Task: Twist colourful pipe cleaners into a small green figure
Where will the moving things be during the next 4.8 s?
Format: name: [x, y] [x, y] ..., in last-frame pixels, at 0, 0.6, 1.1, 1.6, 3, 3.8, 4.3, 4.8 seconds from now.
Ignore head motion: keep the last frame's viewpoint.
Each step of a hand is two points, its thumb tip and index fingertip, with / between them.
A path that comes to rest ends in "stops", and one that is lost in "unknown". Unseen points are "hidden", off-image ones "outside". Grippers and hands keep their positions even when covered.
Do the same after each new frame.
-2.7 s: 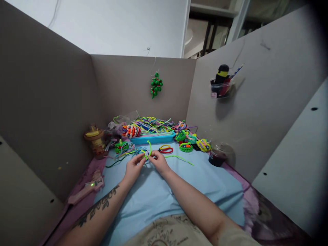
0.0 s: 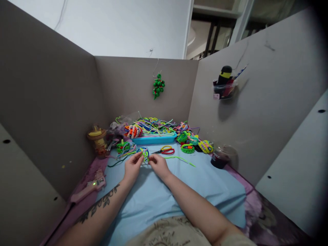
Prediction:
left hand: [144, 157]/[142, 152] [142, 156]/[141, 151] [146, 158]/[145, 153] [148, 160]/[148, 156] [148, 161]/[148, 157] [143, 156]/[142, 153] [147, 159]/[147, 156] [148, 160]/[148, 157]
right hand: [151, 162]/[148, 159] [150, 166]/[141, 161] [150, 159]/[149, 159] [152, 159]/[150, 159] [150, 158]/[149, 161] [146, 165]/[145, 167] [150, 158]/[150, 159] [151, 158]/[150, 161]

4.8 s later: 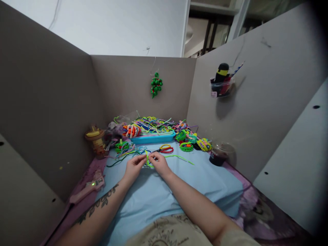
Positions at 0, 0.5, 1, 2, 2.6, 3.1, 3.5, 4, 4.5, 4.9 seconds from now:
neon green and blue pipe cleaner figure: [148, 160] [147, 161] [146, 161] [143, 155] [148, 156] [149, 158] [148, 158] [149, 157] [148, 158] [145, 156]
left hand: [147, 160]/[147, 157] [147, 160]/[147, 158] [146, 160]/[146, 157] [141, 155]/[140, 150] [147, 160]/[146, 158] [147, 161]/[148, 159] [146, 160]/[147, 159] [144, 159]/[142, 157] [147, 159]/[145, 157] [143, 156]/[140, 155]
right hand: [149, 157]/[149, 160] [149, 157]/[148, 159] [148, 159]/[145, 160] [155, 153]/[160, 145] [148, 158]/[150, 160] [151, 156]/[150, 155] [150, 155]/[150, 156] [152, 153]/[152, 157] [149, 156]/[151, 158] [157, 152]/[157, 153]

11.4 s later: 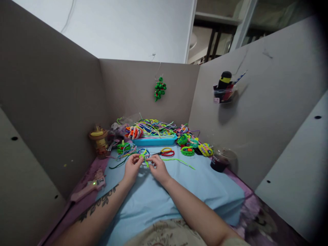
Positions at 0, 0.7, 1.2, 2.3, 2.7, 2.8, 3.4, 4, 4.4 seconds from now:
right hand: [151, 165]/[146, 160] [152, 161]/[151, 162] [151, 161]/[150, 162] [150, 161]/[150, 161] [150, 160]/[149, 161] [150, 160]/[149, 161] [150, 159]/[149, 160] stops

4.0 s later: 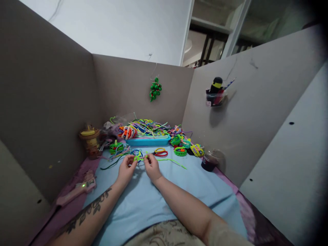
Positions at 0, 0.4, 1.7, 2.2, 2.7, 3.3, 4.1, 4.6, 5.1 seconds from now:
left hand: [138, 161]/[135, 157] [137, 161]/[134, 157] [140, 162]/[137, 159] [141, 162]/[138, 159] [141, 162]/[139, 159] [141, 161]/[139, 158] [143, 163]/[142, 160] stops

